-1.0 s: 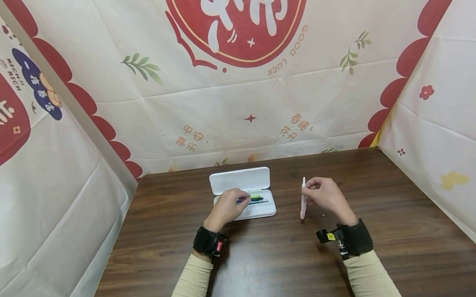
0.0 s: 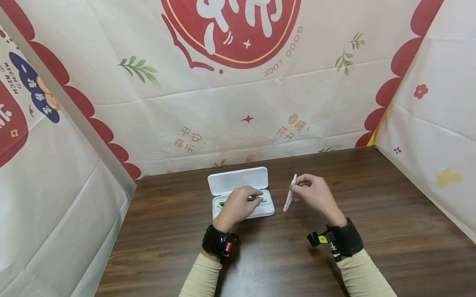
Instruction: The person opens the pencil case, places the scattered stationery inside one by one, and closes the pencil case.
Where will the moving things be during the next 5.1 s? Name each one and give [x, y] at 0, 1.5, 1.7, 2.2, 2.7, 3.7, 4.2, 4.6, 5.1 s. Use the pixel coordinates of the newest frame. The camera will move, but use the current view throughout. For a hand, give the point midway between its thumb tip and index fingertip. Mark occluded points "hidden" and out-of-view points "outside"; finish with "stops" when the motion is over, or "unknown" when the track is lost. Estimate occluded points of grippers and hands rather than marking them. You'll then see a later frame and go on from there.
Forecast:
pink and white pen: [290, 194] [276, 193] [273, 194] [260, 195] [248, 201] [240, 200] [238, 201] stops
left hand: [271, 197] [285, 197] [282, 197] [271, 197] [261, 200] [250, 200] [247, 202] [246, 205] [245, 206]
right hand: [300, 187] [289, 188] [288, 190] [290, 191] stops

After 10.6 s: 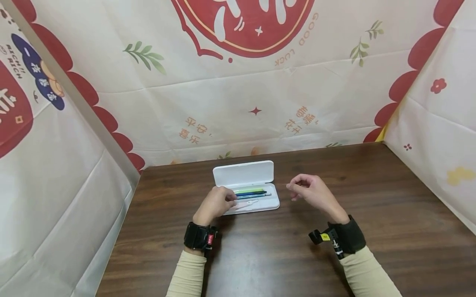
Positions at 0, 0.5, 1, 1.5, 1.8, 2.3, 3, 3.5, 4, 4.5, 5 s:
right hand: [296, 187] [299, 186] [307, 188] [317, 188] [321, 187] [323, 184] [321, 182] stops

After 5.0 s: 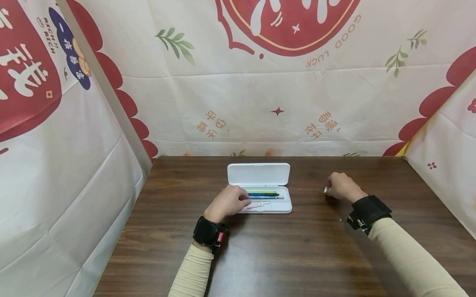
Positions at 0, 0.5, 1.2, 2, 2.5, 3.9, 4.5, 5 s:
small white eraser: [326, 190] [326, 190] [324, 194] [313, 194] [301, 193] [279, 199] [276, 203] [277, 204]
right hand: [335, 191] [335, 192] [333, 194] [323, 194] [310, 194] [287, 200] [285, 203] [285, 204]

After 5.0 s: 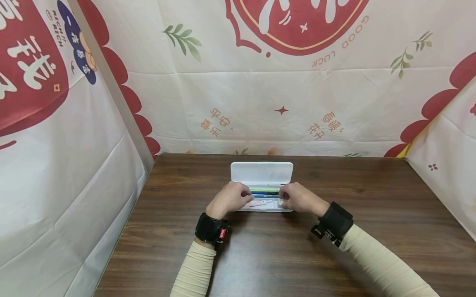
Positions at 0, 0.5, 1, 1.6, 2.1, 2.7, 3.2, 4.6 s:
right hand: [288, 203] [290, 202] [293, 192] [292, 174] [289, 166] [289, 169] [291, 171] [289, 177]

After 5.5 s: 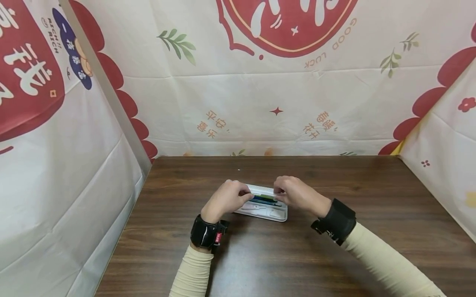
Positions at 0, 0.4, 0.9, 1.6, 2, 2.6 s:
right hand: [282, 197] [280, 206] [278, 211] [275, 211] [275, 212] unknown

